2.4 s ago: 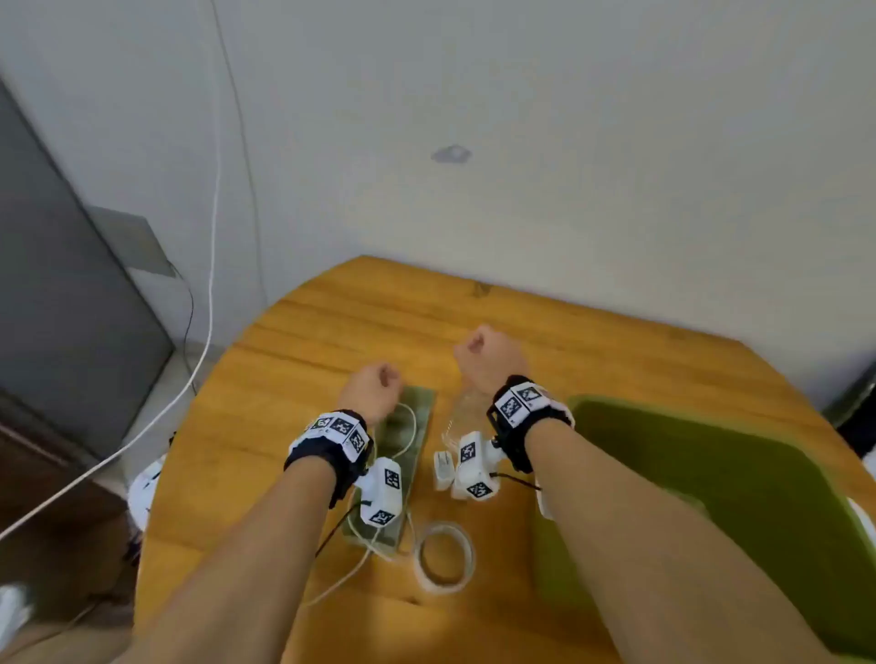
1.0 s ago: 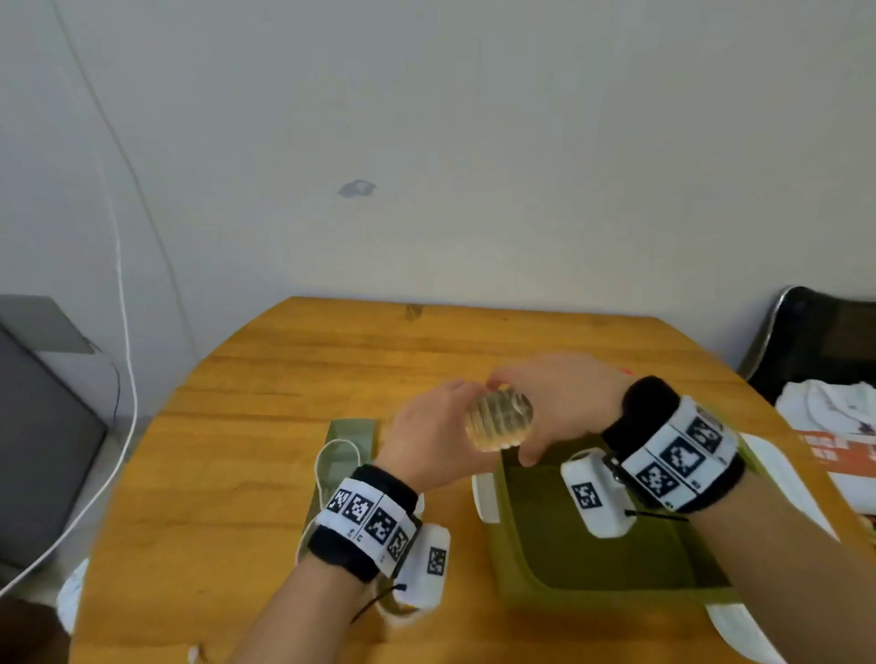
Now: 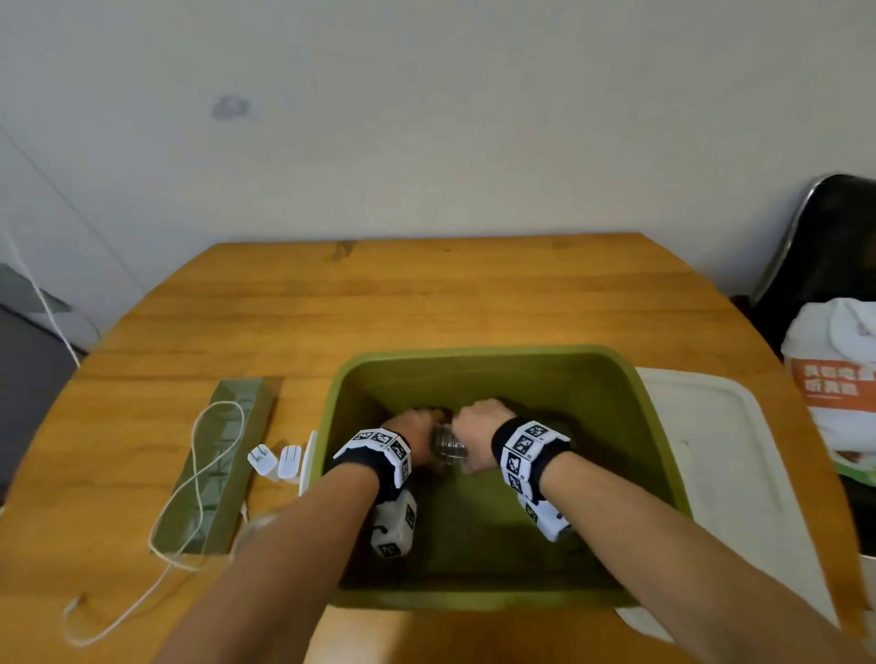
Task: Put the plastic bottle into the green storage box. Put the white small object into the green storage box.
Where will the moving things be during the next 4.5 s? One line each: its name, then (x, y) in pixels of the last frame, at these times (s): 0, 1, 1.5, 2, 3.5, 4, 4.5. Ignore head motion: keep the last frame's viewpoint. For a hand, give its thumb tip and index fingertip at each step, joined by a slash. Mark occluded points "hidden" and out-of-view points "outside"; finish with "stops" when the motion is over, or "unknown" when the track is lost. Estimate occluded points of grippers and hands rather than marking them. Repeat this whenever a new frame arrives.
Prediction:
clear plastic bottle with red cap: (452, 442) (473, 546) stops
pair of small white chargers: (276, 461) (276, 461) (273, 458) (236, 396) (453, 499) stops
white cable: (196, 486) (196, 486) (196, 486) (196, 486) (196, 486) (202, 471) (209, 456)
left hand: (442, 465)/(446, 422) (253, 403)/(258, 392) (274, 487)/(261, 444) (238, 419)/(228, 393) (437, 516)/(441, 489) (352, 397)/(365, 364) (211, 473)/(164, 453)
right hand: (465, 467)/(474, 444) (266, 381)/(289, 384) unknown

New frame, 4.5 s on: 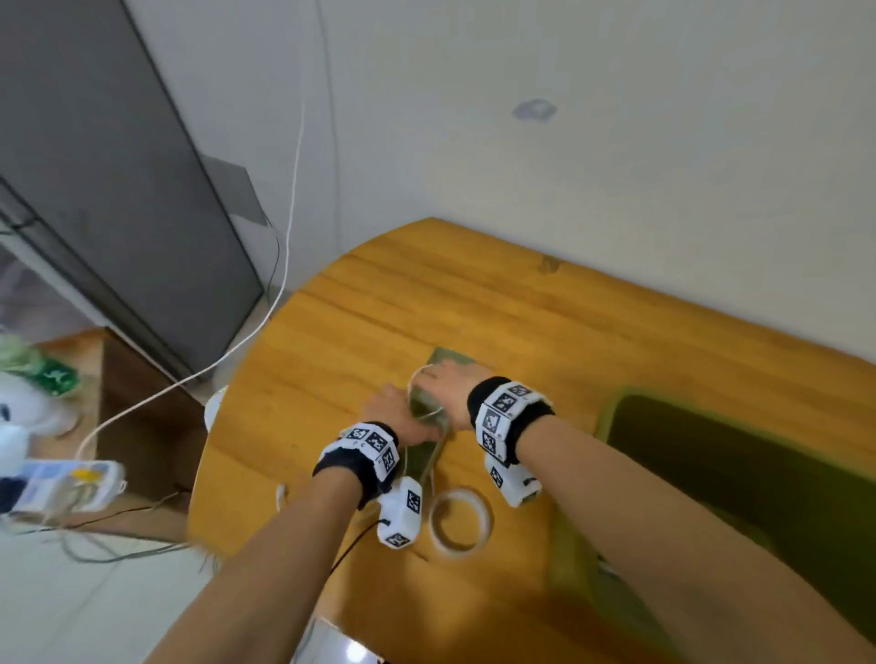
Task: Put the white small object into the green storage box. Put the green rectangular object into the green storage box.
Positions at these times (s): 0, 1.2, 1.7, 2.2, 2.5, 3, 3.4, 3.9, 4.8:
green rectangular divided tray: (426, 418) (678, 377) (821, 512) (711, 520) (718, 527) (715, 525) (715, 526) (721, 526) (741, 531)
white cable: (428, 415) (718, 361) (849, 504) (715, 507) (705, 511) (785, 512) (822, 486) (870, 491) (730, 491)
left hand: (442, 434)/(392, 395) (670, 413)/(661, 328) (797, 544)/(788, 474) (683, 546)/(680, 472) (657, 541)/(664, 471) (712, 482)/(693, 486) (773, 441)/(745, 450) (811, 449)/(757, 451) (658, 482)/(672, 433)
right hand: (447, 418)/(419, 384) (685, 434)/(664, 321) (809, 573)/(791, 470) (719, 564)/(700, 482) (712, 568)/(695, 494) (709, 568)/(693, 491) (700, 563)/(696, 489) (703, 566)/(697, 495) (711, 500)/(701, 473)

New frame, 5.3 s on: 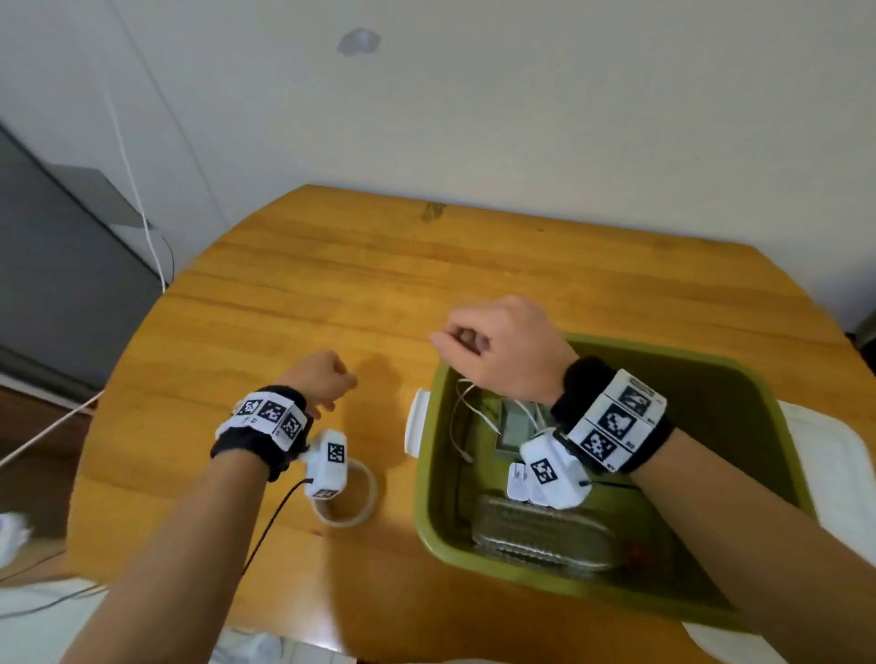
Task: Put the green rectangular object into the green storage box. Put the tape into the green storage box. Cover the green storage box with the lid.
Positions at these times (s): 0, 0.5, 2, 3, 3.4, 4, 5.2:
roll of clear tape: (345, 494) (302, 479) (626, 514) (621, 504) (621, 504) (621, 504) hidden
white plastic box lid: (821, 500) (821, 500) (821, 500) (821, 500) (821, 500) (785, 552) (661, 412)
left hand: (358, 380)/(345, 387) (321, 460)/(311, 470) (538, 350)/(536, 325) (574, 333)/(555, 324) (846, 378)/(824, 362) (861, 476)/(819, 476) (540, 300)/(517, 275)
right hand: (438, 334)/(460, 357) (273, 419)/(277, 408) (643, 548)/(593, 461) (619, 380)/(629, 369) outside (787, 514)/(799, 511) (659, 394)/(666, 359)

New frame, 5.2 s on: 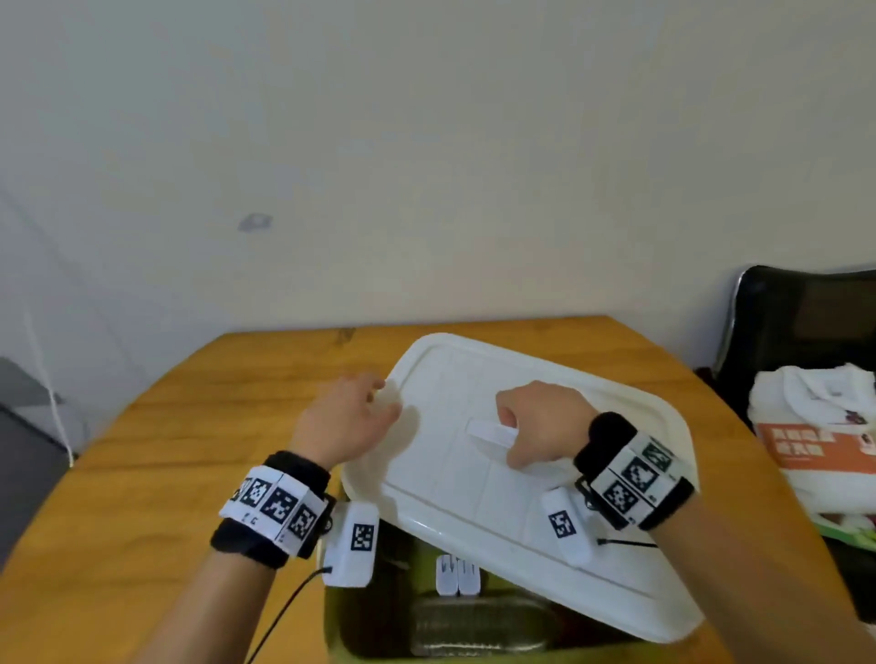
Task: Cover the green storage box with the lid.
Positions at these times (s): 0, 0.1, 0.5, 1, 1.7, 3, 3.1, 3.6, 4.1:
white plastic box lid: (520, 472) (499, 485) (481, 530) (489, 541) (492, 539) (493, 552) (492, 552) (490, 550) (483, 552)
left hand: (402, 402)/(387, 384) (379, 424)/(361, 404) (353, 488)/(346, 460) (357, 524)/(346, 483) (355, 531)/(340, 518) (367, 511)/(350, 510) (365, 508)/(350, 507) (359, 507)/(348, 511) (348, 524)/(345, 552)
right hand: (514, 458)/(513, 427) (494, 474)/(489, 444) (491, 518)/(475, 492) (504, 523)/(482, 505) (501, 524)/(482, 498) (622, 484)/(659, 481) (620, 482)/(656, 479) (614, 484)/(652, 483) (632, 491)/(655, 493)

